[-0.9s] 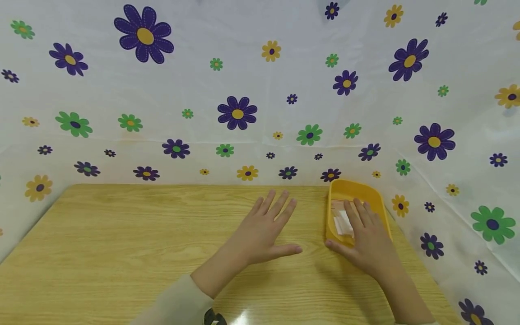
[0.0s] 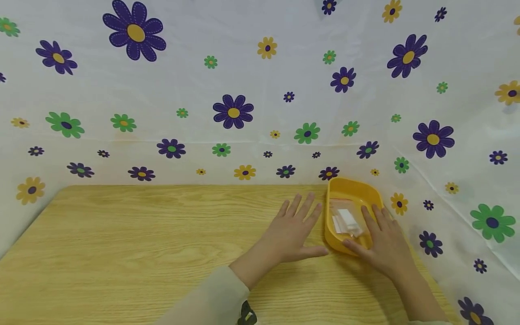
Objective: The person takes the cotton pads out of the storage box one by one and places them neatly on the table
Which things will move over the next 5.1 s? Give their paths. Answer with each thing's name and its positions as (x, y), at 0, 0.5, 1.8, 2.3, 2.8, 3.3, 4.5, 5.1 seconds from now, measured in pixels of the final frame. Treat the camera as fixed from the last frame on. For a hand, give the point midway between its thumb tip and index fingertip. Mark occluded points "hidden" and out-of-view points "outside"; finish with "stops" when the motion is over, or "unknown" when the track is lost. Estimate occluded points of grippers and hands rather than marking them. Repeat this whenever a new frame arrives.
yellow plastic storage box: (355, 214) (355, 214) (354, 215) (349, 215) (345, 216) (338, 215) (312, 212) (300, 211)
left hand: (313, 222) (322, 223) (328, 220) (326, 218) (321, 218) (315, 218) (291, 216) (280, 215)
right hand: (340, 219) (346, 218) (348, 223) (343, 225) (339, 224) (332, 224) (309, 221) (298, 220)

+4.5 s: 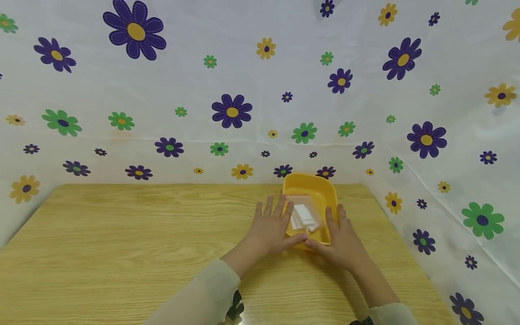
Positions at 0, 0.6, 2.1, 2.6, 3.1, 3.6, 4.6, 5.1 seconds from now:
yellow plastic storage box: (310, 210) (298, 209) (272, 207) (263, 207) (256, 208) (249, 210) (234, 212) (226, 214)
left hand: (289, 215) (278, 213) unknown
right hand: (306, 219) (295, 218) (270, 217) (263, 217) unknown

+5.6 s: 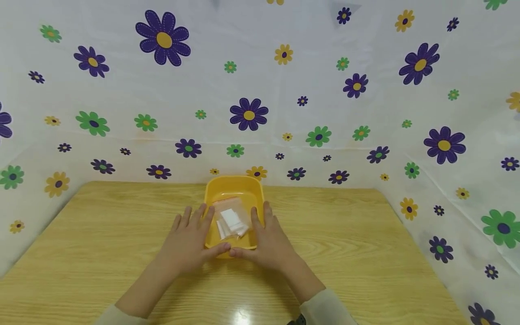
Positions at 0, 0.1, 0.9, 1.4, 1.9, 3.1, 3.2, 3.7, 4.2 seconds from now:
cotton pad in clear zip bag: (232, 217) (232, 217) (232, 217) (224, 209) stops
right hand: (235, 223) (234, 223) (231, 193) (232, 189) (226, 194) (224, 205) (223, 205) (223, 208) (218, 210)

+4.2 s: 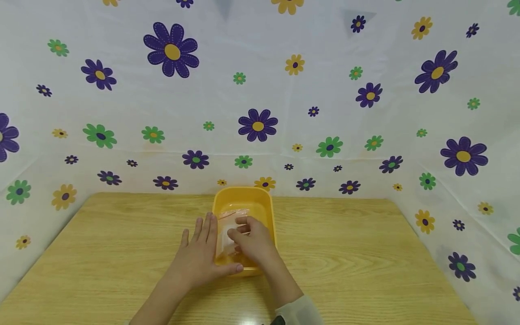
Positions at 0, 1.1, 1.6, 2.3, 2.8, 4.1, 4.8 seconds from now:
yellow plastic storage box: hidden (241, 230) (240, 230) (240, 231) (239, 231) (226, 230) (222, 230)
cotton pad in clear zip bag: (232, 231) (237, 224) (248, 220) (261, 215) (267, 214) (277, 213) (280, 213)
right hand: (226, 222) (237, 212) (249, 206) (261, 202) (266, 201) (276, 200) (278, 200)

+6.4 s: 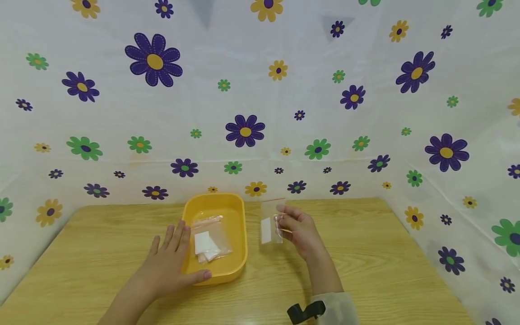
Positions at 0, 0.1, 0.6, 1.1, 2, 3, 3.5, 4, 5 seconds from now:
cotton pad in clear zip bag: (271, 223) (270, 224) (270, 231) (267, 234) (262, 236) stops
right hand: (269, 209) (267, 210) (266, 217) (264, 220) (265, 225) (268, 225) (267, 221) (257, 215) (222, 221)

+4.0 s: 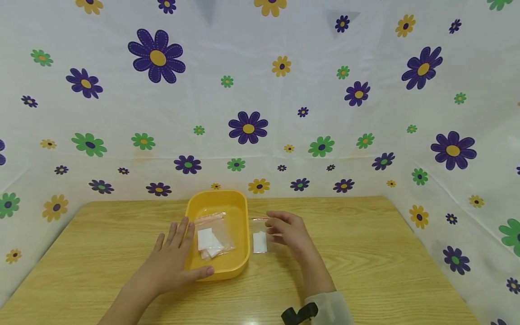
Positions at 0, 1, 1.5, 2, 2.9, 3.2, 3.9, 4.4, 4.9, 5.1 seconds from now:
cotton pad in clear zip bag: (213, 235) (213, 235) (213, 235) (213, 235) (209, 235) (210, 234) (221, 222) (227, 225) (233, 224) (237, 222)
right hand: (260, 213) (225, 218) (218, 213) (218, 214) (206, 220) (206, 222) (219, 212) (229, 211) (233, 209) (238, 207)

